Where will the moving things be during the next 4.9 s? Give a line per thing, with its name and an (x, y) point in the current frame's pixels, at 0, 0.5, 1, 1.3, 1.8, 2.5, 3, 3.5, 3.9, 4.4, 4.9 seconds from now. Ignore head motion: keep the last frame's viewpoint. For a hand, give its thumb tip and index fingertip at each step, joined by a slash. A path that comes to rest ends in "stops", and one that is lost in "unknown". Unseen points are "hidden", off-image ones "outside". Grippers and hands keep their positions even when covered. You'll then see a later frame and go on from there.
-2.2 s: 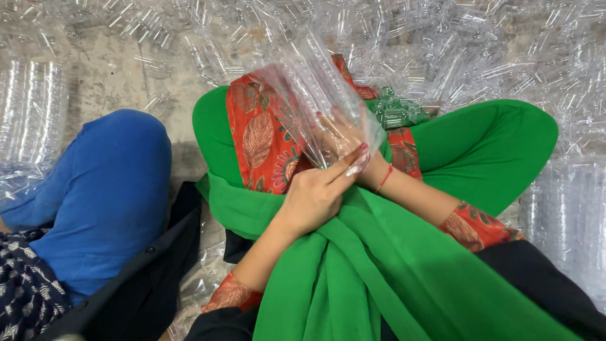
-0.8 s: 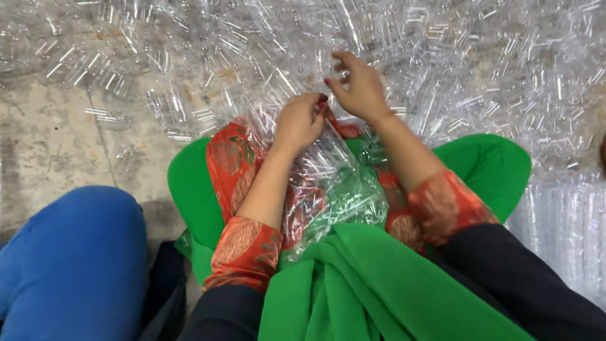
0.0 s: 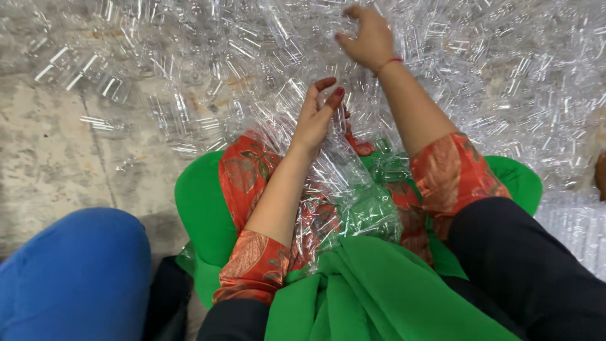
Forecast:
stack of clear plastic cups: (331, 97) (355, 99) (364, 140) (377, 140) (378, 139) (363, 109) (347, 91) (369, 111) (379, 120) (376, 115) (358, 90)
left hand: (342, 92)/(335, 76) (351, 98)/(353, 81) (366, 142)/(381, 122) (370, 154)/(386, 114) (372, 154)/(388, 112) (355, 122)/(362, 82) (345, 104)/(344, 72) (371, 139)/(364, 100) (373, 152)/(372, 115) (375, 145)/(367, 102) (363, 120)/(347, 84)
right hand: (334, 28)/(345, 2) (405, 102)/(397, 74) (418, 121)/(411, 86) (413, 121)/(411, 86) (495, 103)/(459, 69) (437, 82)/(435, 60) (369, 52)/(387, 19) (421, 99)/(432, 69) (485, 84)/(480, 54) (427, 115)/(426, 73) (420, 49)/(424, 27)

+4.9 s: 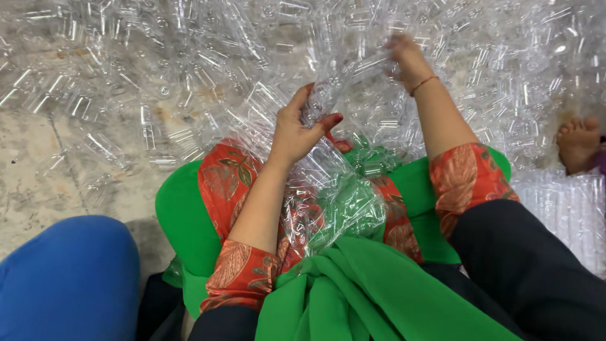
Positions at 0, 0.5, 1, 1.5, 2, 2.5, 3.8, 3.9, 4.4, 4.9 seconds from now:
stack of clear plastic cups: (329, 90) (320, 93) (326, 88) (327, 73) (312, 70) (365, 83) (394, 134) (404, 133) (352, 191) (444, 139)
left hand: (338, 118)/(319, 85) (332, 113)/(314, 82) (335, 112)/(312, 80) (334, 109)/(309, 77) (324, 99)/(298, 73) (349, 128)/(333, 89) (406, 195)/(368, 139) (409, 205)/(366, 155) (339, 206)/(323, 135) (381, 216)/(374, 194)
right hand: (386, 48)/(388, 26) (342, 62)/(330, 29) (362, 49)/(362, 43) (387, 11)/(379, 11) (340, 23)/(332, 5) (416, 33)/(404, 32) (379, 209)/(387, 166) (369, 207)/(363, 174) (375, 236)/(342, 212) (446, 222)/(391, 191)

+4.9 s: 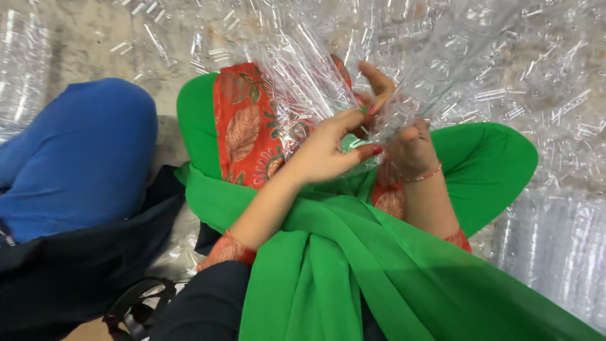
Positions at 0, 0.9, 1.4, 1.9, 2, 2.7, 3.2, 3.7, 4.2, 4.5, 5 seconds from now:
clear plastic bag of stacked cups: (308, 95) (314, 116) (316, 114) (312, 114) (311, 112) (316, 99) (320, 120) (318, 124) (325, 111) (330, 109) (324, 113)
stack of clear plastic cups: (440, 66) (449, 142) (388, 169) (351, 138) (328, 113) hidden hidden hidden hidden hidden hidden
left hand: (369, 153)/(369, 132) (305, 175)/(313, 162) (299, 170)/(315, 161) (317, 167)/(332, 143) (324, 177)/(341, 148) (323, 181)/(343, 147) (305, 204)/(316, 196) (313, 195)/(329, 182) (311, 180)/(328, 160) (310, 171)/(331, 142) (307, 184)/(328, 156)
right hand: (412, 134)/(373, 108) (429, 192)/(413, 163) (427, 206)/(431, 176) (379, 185)/(388, 154) (354, 164)/(356, 148) (308, 121)/(313, 67) (336, 169)/(331, 157) (335, 150)/(332, 121) (382, 91)/(388, 65) (414, 98)/(427, 70) (327, 166)/(341, 155)

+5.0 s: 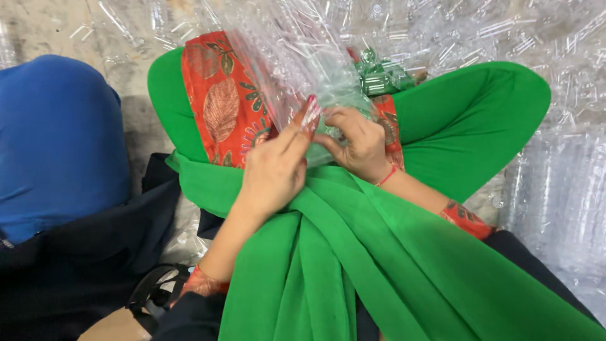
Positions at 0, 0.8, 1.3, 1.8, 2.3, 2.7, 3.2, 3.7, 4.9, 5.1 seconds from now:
clear plastic bag of stacked cups: (305, 76) (290, 65) (293, 77) (286, 78) (311, 54) stops
stack of clear plastic cups: hidden hidden hidden hidden hidden hidden outside (343, 60) (375, 113) (375, 115)
small bunch of clear plastic cups: hidden hidden hidden hidden hidden hidden outside outside (412, 23) (409, 25)
left hand: (296, 156)/(313, 123) (315, 163)/(329, 142) (281, 174)/(301, 155) (230, 172)/(248, 158) outside (319, 1)/outside outside (345, 70)/(348, 38) (386, 97)/(400, 101) (390, 99)/(401, 104)
right hand: (315, 133)/(329, 119) (303, 101)/(290, 83) (346, 129)/(337, 89) outside outside outside outside (453, 9)/outside (416, 17)/outside (427, 7)/outside

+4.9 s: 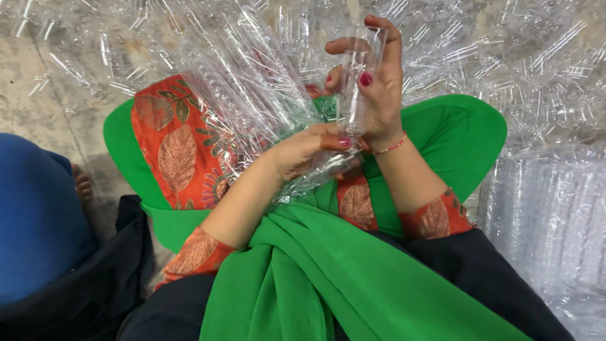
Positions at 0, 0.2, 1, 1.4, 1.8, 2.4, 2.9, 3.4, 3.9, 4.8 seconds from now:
stack of clear plastic cups: (336, 156) (337, 156) (324, 101) (328, 101) (328, 100) (310, 95) (289, 110) (292, 116) (307, 124) (299, 148)
small bunch of clear plastic cups: (358, 81) (357, 80) (376, 80) (395, 81) (402, 87) (353, 93) (411, 63) (402, 73) (345, 115) (366, 68)
left hand: (344, 142)/(361, 142) (350, 141)/(363, 144) (336, 119)/(338, 109) (342, 121)/(345, 113) (336, 120)/(343, 104) (308, 102)/(309, 48) (299, 126)/(293, 82) (302, 132)/(302, 95) (315, 137)/(320, 90) (300, 122)/(318, 109)
right hand: (359, 79)/(369, 27) (370, 68)/(370, 26) (378, 57)/(380, 43) (391, 64)/(396, 46) (387, 72)/(398, 59) (334, 106)/(333, 59) (376, 66)/(393, 38) (369, 79)/(389, 54) (331, 139)/(318, 104) (391, 57)/(385, 20)

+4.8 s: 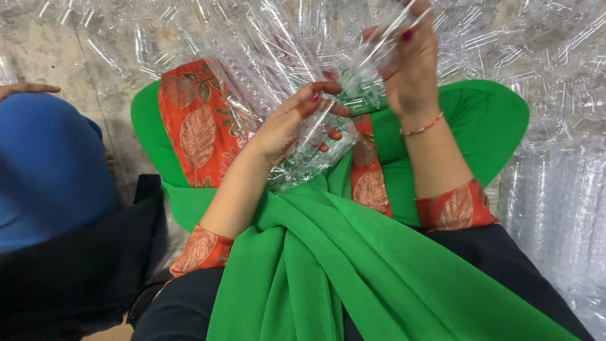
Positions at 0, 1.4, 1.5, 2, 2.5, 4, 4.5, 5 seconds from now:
stack of clear plastic cups: (314, 128) (317, 101) (318, 102) (286, 71) (274, 75) (315, 139) (306, 134) (262, 106)
small bunch of clear plastic cups: (383, 45) (342, 72) (358, 51) hidden hidden hidden hidden hidden
left hand: (317, 100)/(335, 90) (328, 122)/(326, 67) (329, 123)/(327, 68) (299, 81)/(289, 42) (293, 94)/(279, 54) (311, 172)/(332, 128) (314, 160)/(298, 131) (278, 137)/(270, 115)
right hand: (409, 32)/outside (362, 71)/(356, 86) (388, 49)/(370, 68) (393, 19)/outside outside (350, 113)/(352, 92) (357, 141)/(360, 97) (421, 20)/(417, 3)

